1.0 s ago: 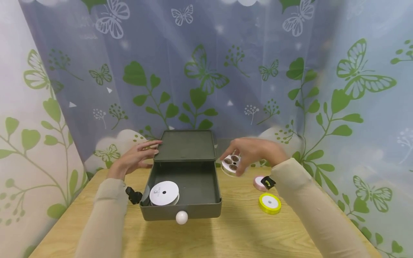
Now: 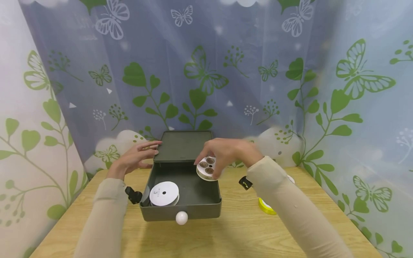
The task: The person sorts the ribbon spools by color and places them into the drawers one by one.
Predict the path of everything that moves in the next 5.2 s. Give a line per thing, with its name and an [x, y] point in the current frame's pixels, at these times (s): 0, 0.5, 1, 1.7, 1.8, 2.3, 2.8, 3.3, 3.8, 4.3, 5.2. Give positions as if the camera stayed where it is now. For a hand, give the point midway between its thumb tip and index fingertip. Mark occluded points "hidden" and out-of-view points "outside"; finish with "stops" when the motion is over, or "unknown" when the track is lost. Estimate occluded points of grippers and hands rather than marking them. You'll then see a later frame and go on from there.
white ribbon spool with brown cutouts: [208, 168] [196, 169] [187, 173] [188, 179] [188, 179] [188, 179] [185, 179] [183, 179] stops
right hand: [205, 170] [193, 171] [182, 174] [184, 181] [183, 181] [184, 181] [182, 177] [179, 177] [177, 173] [201, 161] [254, 166]

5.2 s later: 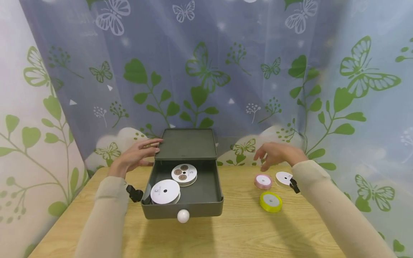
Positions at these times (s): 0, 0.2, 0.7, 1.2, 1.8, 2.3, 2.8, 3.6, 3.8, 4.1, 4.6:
white spool of cream ribbon: [285, 178] [285, 178] [285, 178] [284, 179] [283, 180] [284, 180] [285, 182] [284, 182] [282, 179] [276, 175] [267, 172]
right hand: [255, 165] [262, 167] [274, 174] [277, 179] [276, 180] [276, 180] [277, 181] [276, 180] [274, 178] [269, 175] [262, 172]

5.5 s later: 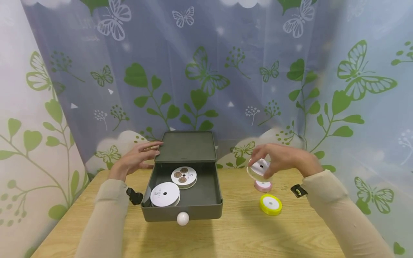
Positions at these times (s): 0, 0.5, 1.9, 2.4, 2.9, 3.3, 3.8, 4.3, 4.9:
white spool of cream ribbon: [259, 169] [245, 168] [216, 170] [207, 175] [201, 182] [200, 184] [200, 187] [202, 191] [202, 192]
right hand: [255, 171] [241, 170] [214, 173] [205, 179] [199, 185] [197, 187] [198, 191] [199, 194] [199, 196]

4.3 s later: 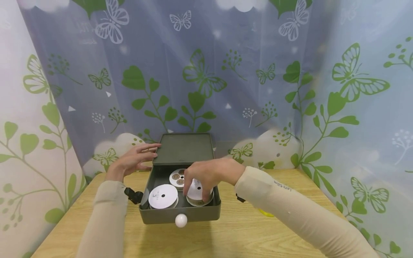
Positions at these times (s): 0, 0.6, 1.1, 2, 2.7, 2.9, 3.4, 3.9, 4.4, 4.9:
right hand: [196, 196] [197, 197] [195, 192] [196, 186] [194, 203] [195, 209] [193, 221] [186, 221] [183, 219] [181, 218]

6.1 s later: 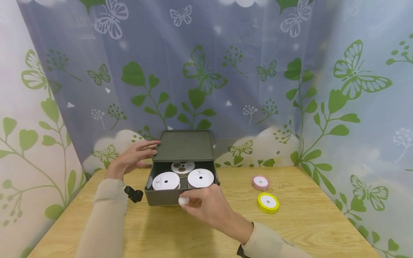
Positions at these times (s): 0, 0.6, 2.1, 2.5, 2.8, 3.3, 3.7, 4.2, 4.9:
dark green drawer with white knob: [182, 191] [182, 182] [183, 171] [183, 169] stops
right hand: [183, 198] [183, 187] [183, 173] [184, 171] [184, 170] [184, 169] [184, 170] [186, 171] [186, 183]

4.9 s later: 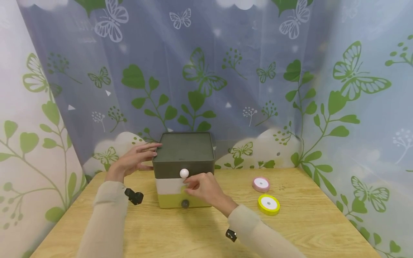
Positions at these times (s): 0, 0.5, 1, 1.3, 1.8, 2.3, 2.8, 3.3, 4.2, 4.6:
white drawer with yellow knob: [181, 186] [181, 186] [180, 187] [180, 187] [181, 186] [181, 187] [181, 188] [181, 190] [182, 193] [182, 196]
right hand: [186, 184] [185, 185] [184, 187] [183, 187] [184, 188] [184, 188] [184, 190] [184, 192] [183, 197] [184, 201]

